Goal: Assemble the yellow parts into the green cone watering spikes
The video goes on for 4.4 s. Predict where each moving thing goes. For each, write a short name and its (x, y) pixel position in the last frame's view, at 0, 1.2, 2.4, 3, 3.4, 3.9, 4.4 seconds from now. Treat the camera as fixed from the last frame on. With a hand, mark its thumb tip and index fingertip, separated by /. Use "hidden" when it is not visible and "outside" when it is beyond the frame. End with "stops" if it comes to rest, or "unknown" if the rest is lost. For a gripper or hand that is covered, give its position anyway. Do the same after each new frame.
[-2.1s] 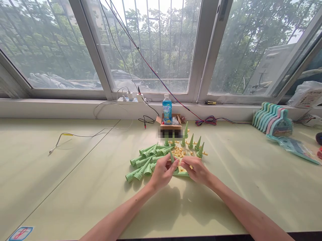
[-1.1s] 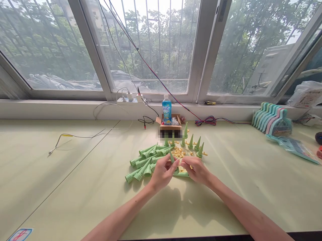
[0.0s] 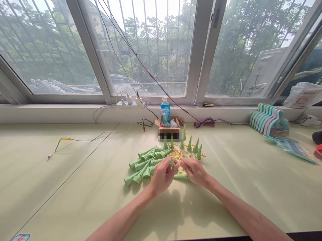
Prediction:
green cone watering spike: (173, 163) (171, 131) (172, 130) (172, 131) (172, 135) stops
left hand: (177, 165)/(176, 169) (171, 128)/(170, 129) (173, 132)/(172, 133) (173, 134)/(172, 135) (171, 139)/(170, 141) (169, 159)/(166, 166) (168, 159)/(166, 165)

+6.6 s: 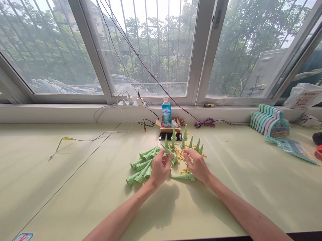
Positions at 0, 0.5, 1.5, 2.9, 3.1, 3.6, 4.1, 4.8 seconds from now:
left hand: (173, 155)/(169, 158) (174, 156)/(171, 160) (175, 159)/(172, 162) (175, 158)/(172, 161) (174, 156)/(171, 159) (175, 157)/(173, 159) (176, 159)/(175, 160) (178, 160)/(176, 162)
right hand: (185, 155)/(182, 152) (185, 158)/(181, 155) (185, 161)/(181, 160) (185, 157)/(182, 161) (186, 155)/(181, 158) stops

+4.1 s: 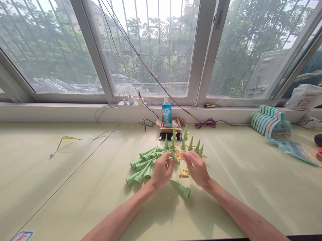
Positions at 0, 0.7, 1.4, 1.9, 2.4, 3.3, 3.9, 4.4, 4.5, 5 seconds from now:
green cone watering spike: (173, 155) (175, 157) (178, 161) (178, 162) (174, 158) (172, 162) (180, 165) (180, 163) (180, 163) (176, 157)
left hand: (176, 159)/(175, 160) (178, 160)/(176, 162) (179, 164)/(179, 163) (180, 165)/(180, 164) (177, 161)/(177, 159) (177, 163)/(181, 158) (176, 161)/(177, 152) (178, 163)/(180, 156) (177, 163)/(180, 156) (176, 162)/(176, 152)
right hand: (186, 157)/(181, 157) (186, 157)/(181, 157) (186, 158)/(180, 157) (186, 158)/(181, 157) (183, 161)/(178, 159) (185, 158)/(184, 163) (186, 159)/(183, 161) (186, 159)/(183, 162) (186, 159)/(183, 163) (185, 160)/(181, 160)

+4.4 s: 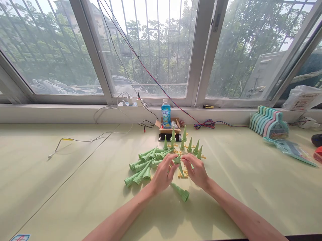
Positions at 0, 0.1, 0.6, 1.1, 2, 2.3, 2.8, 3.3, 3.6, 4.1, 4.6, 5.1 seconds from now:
green cone watering spike: (179, 164) (179, 164) (175, 158) (175, 160) (177, 159) (176, 158) (178, 153) (173, 161) (174, 162) (176, 166) (176, 163) (176, 157)
left hand: (177, 164)/(179, 157) (176, 164)/(179, 157) (175, 162)/(175, 153) (170, 156)/(174, 155) (175, 162)/(175, 151) (176, 163)/(175, 150) (171, 156)/(173, 155) (170, 154)/(173, 160) (172, 156)/(174, 161) (175, 160)/(175, 157) (177, 162)/(175, 159) (168, 156)/(171, 154)

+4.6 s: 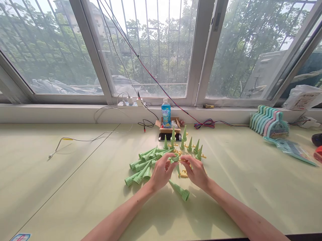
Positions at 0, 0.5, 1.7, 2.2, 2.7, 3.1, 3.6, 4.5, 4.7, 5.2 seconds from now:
left hand: (177, 161)/(175, 158) (168, 155)/(171, 153) (172, 156)/(175, 159) (173, 154)/(177, 159) (176, 157)/(176, 154) (177, 160)/(176, 153) (178, 162)/(178, 156) (176, 156)/(176, 155) (176, 157)/(176, 154) (178, 161)/(177, 154)

